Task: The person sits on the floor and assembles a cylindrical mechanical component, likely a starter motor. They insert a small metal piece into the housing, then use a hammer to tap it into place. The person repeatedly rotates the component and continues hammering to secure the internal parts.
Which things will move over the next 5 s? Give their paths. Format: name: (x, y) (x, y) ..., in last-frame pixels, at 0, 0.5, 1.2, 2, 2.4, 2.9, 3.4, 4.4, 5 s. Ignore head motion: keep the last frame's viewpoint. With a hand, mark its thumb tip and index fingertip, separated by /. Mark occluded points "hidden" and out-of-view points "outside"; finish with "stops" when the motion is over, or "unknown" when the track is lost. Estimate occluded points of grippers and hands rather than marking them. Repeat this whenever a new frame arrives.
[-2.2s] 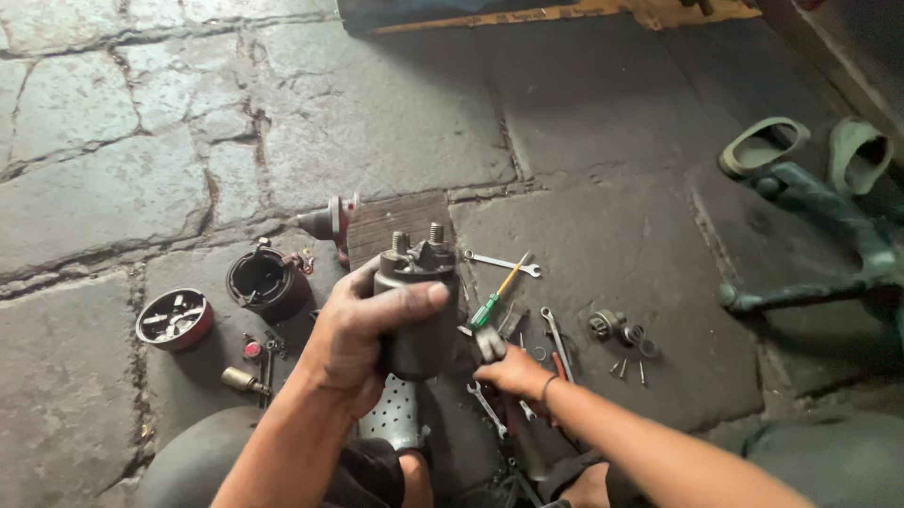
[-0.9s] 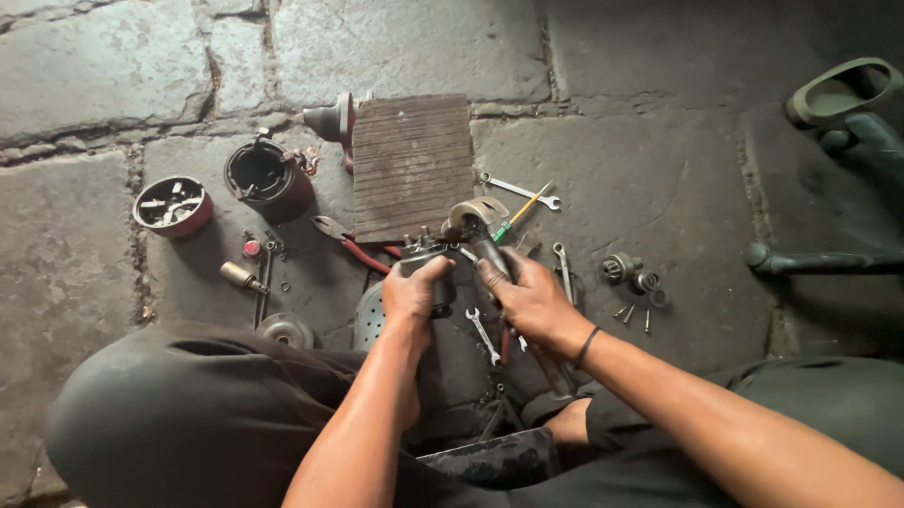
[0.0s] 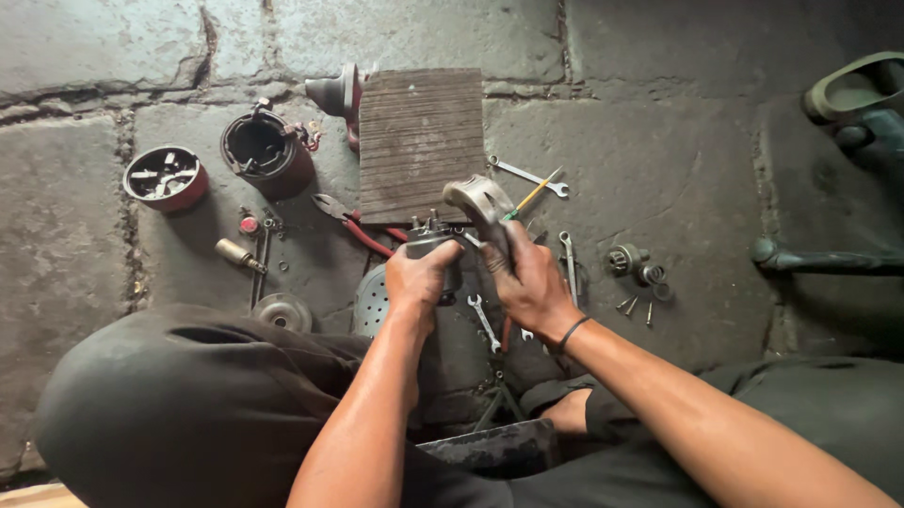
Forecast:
left hand: (457, 243)/(448, 245) (458, 244)/(451, 244) (456, 239)/(451, 240) (454, 246)/(451, 243) (456, 244)/(457, 234) (459, 233)/(453, 229) stops

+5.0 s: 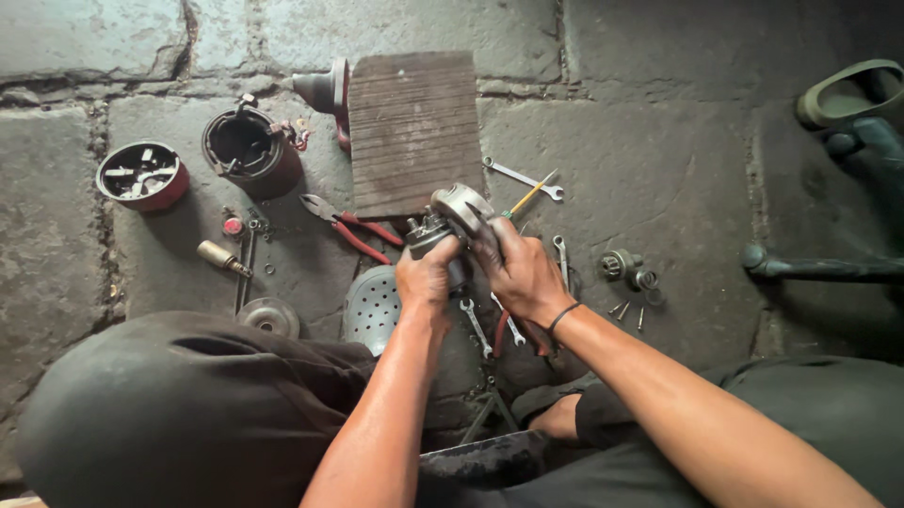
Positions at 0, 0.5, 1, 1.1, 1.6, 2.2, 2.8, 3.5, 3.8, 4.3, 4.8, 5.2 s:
black cylindrical starter solenoid: (436, 250) (447, 241) (467, 69) (459, 76) (348, 141) (368, 138) (357, 216) (396, 238) (395, 243) (394, 247) (399, 250) (408, 252)
metal claw hammer: (492, 247) (520, 231) (571, 256) (571, 247) (516, 241) (559, 225) (621, 252) (592, 261) (570, 258) (546, 250) (494, 253) (471, 250)
square wooden block: (415, 133) (415, 133) (415, 133) (415, 133) (415, 133) (498, 143) (621, 212) (626, 218) stops
left hand: (456, 235)/(448, 227) (474, 224)/(457, 214) (544, 95)/(493, 40) (556, 59)/(507, 38) (396, 82)/(394, 84) (409, 102)/(408, 99) (400, 196)/(356, 175) (431, 234)/(392, 221) (424, 235)/(389, 225) (423, 241)/(385, 227) (423, 240)/(410, 242) (429, 243)/(411, 248)
right hand: (473, 238)/(488, 230) (491, 223)/(501, 222) (554, 181)/(563, 218) (553, 181)/(555, 210) (500, 201)/(496, 217) (554, 171)/(545, 183) (632, 226)/(624, 226) (594, 233)/(593, 236) (571, 229)/(567, 234) (538, 221)/(536, 230) (479, 219)/(467, 238) (455, 231)/(452, 248)

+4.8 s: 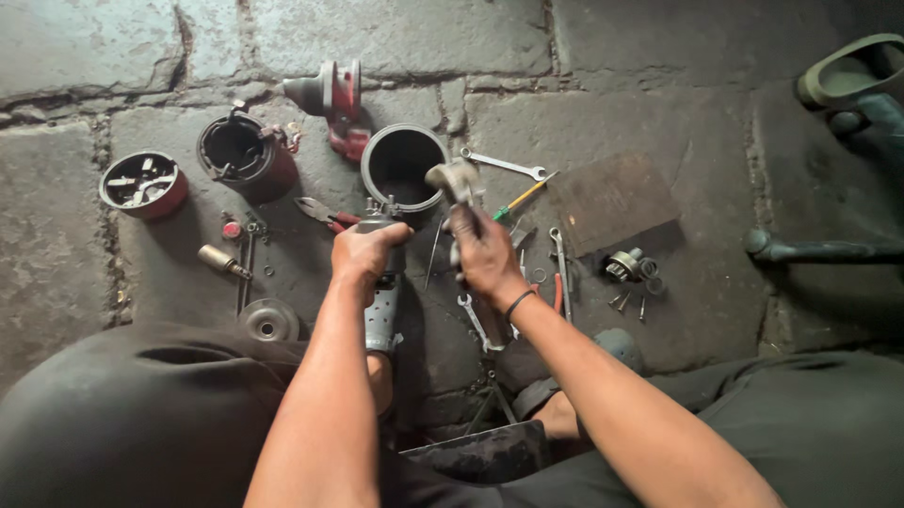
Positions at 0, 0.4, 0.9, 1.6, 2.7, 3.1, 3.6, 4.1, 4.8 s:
metal claw hammer: (473, 240) (450, 238) (449, 246) (453, 244) (452, 240) (449, 236) (457, 229) (455, 227) (463, 223)
left hand: (405, 229)/(394, 232) (411, 232)/(396, 239) (412, 233)/(403, 239) (411, 230)/(408, 237) (413, 230)/(408, 236) (412, 226)/(407, 233) (419, 232)/(370, 225) (417, 232)/(385, 242) (418, 232)/(380, 242)
right hand: (456, 208)/(448, 227) (433, 219)/(433, 237) (430, 231)/(437, 236) (432, 228)/(441, 235) (438, 221)/(443, 226) (431, 211)/(431, 193) (441, 215)/(451, 213) (438, 213)/(452, 204) (449, 212)/(460, 203)

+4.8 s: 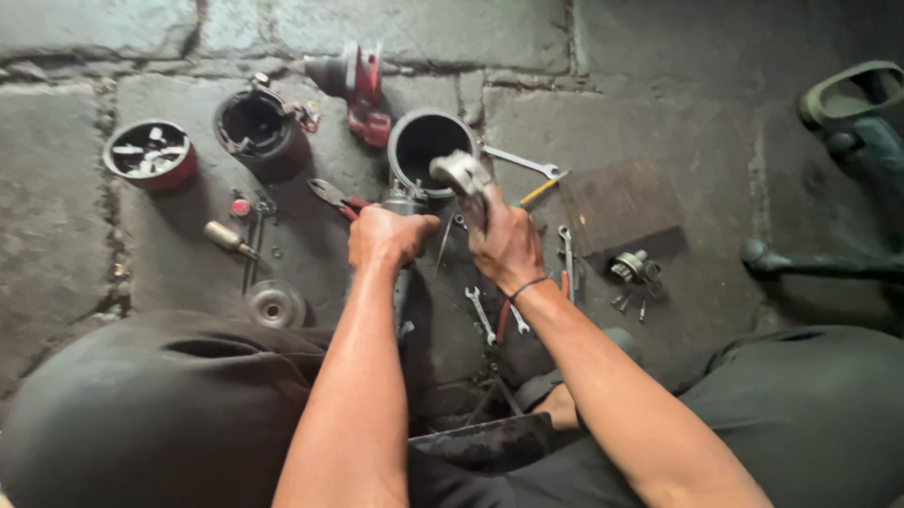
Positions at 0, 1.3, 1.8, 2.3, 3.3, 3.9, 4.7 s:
metal claw hammer: (480, 216) (479, 209) (487, 195) (480, 209) stops
left hand: (434, 223)/(392, 231) (434, 225)/(394, 232) (435, 221)/(392, 228) (435, 219)/(393, 227) (439, 217)/(399, 226) (436, 218)/(406, 227) (437, 221)/(419, 231)
right hand: (468, 204)/(478, 196) (463, 199)/(471, 185) (467, 191)/(477, 183) (459, 195)/(466, 180) (462, 188)/(471, 173) (457, 192)/(473, 188) (457, 189)/(468, 175)

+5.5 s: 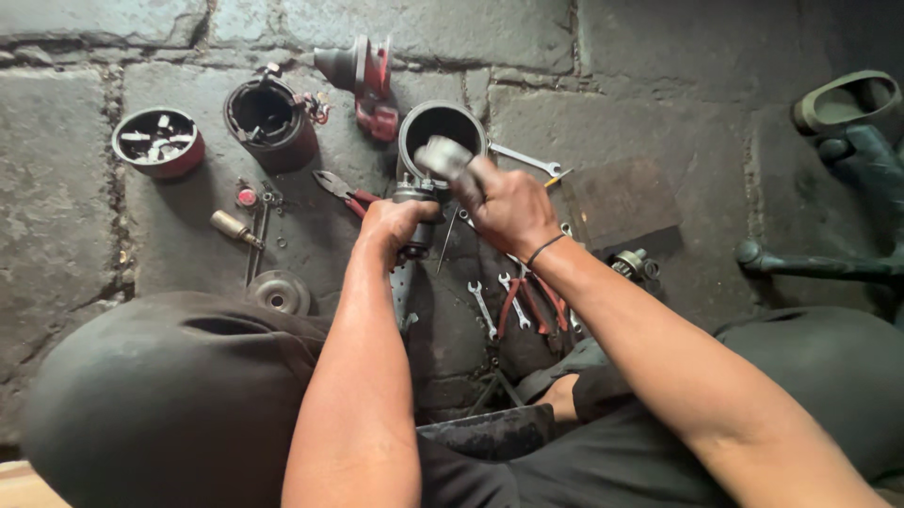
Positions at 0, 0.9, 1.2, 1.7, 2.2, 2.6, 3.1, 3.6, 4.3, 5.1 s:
metal claw hammer: (473, 193) (470, 204) (478, 186) (478, 194) (478, 195) (479, 197) (488, 180) (472, 188) stops
left hand: (437, 216)/(425, 227) (433, 218)/(423, 225) (433, 216)/(425, 219) (434, 217)/(422, 218) (434, 215)/(423, 220) (434, 214)/(420, 221) (436, 214)/(405, 212) (420, 195)/(421, 215) (425, 194)/(421, 212) (420, 197)/(403, 212)
right hand: (455, 181)/(471, 173) (449, 188)/(470, 182) (457, 174)/(476, 172) (457, 179)/(480, 181) (459, 184)/(468, 172) (457, 181)/(474, 174) (469, 169)/(491, 180) (454, 175)/(468, 176) (456, 177)/(468, 167) (462, 182)/(479, 179)

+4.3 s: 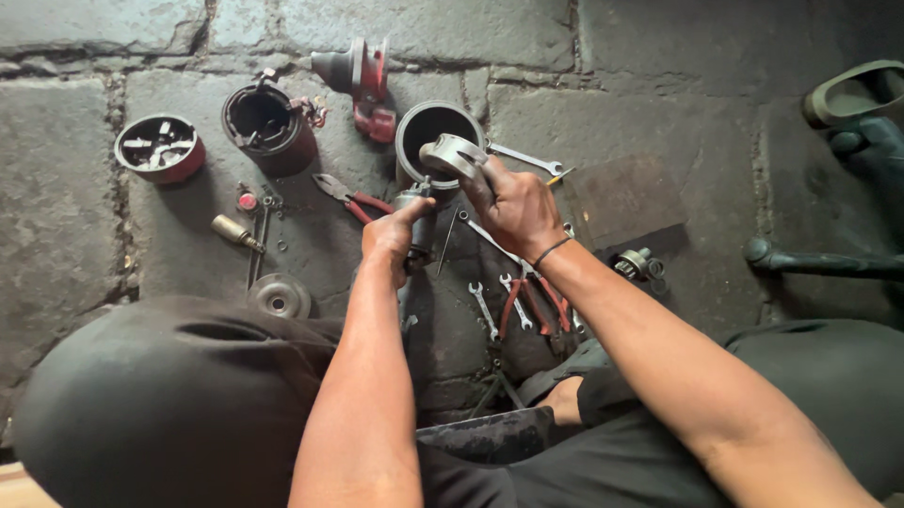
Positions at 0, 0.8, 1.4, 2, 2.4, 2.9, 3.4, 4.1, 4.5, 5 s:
black cylindrical starter solenoid: (415, 227) (408, 222) (456, 192) (552, 191) (549, 166) (556, 144) (536, 149) (481, 164) (422, 226) (387, 223)
metal claw hammer: (482, 193) (480, 194) (635, 253) (721, 276) (716, 270) (731, 245) (709, 263) (630, 239) (588, 213) (572, 247)
left hand: (430, 199)/(426, 217) (425, 202)/(408, 217) (480, 242)/(425, 151) (545, 240)/(561, 127) (568, 218)/(539, 117) (600, 193)/(559, 152) (592, 180)/(556, 151) (547, 188)/(506, 157) (463, 233)/(444, 222) (420, 227)/(383, 217)
right hand: (461, 182)/(472, 172) (467, 187)/(485, 184) (599, 177)/(613, 211) (713, 201)/(700, 235) (702, 218)/(688, 233) (714, 213)/(696, 211) (709, 197)/(688, 204) (609, 194)/(601, 196) (573, 178)/(558, 185) (550, 220)/(545, 223)

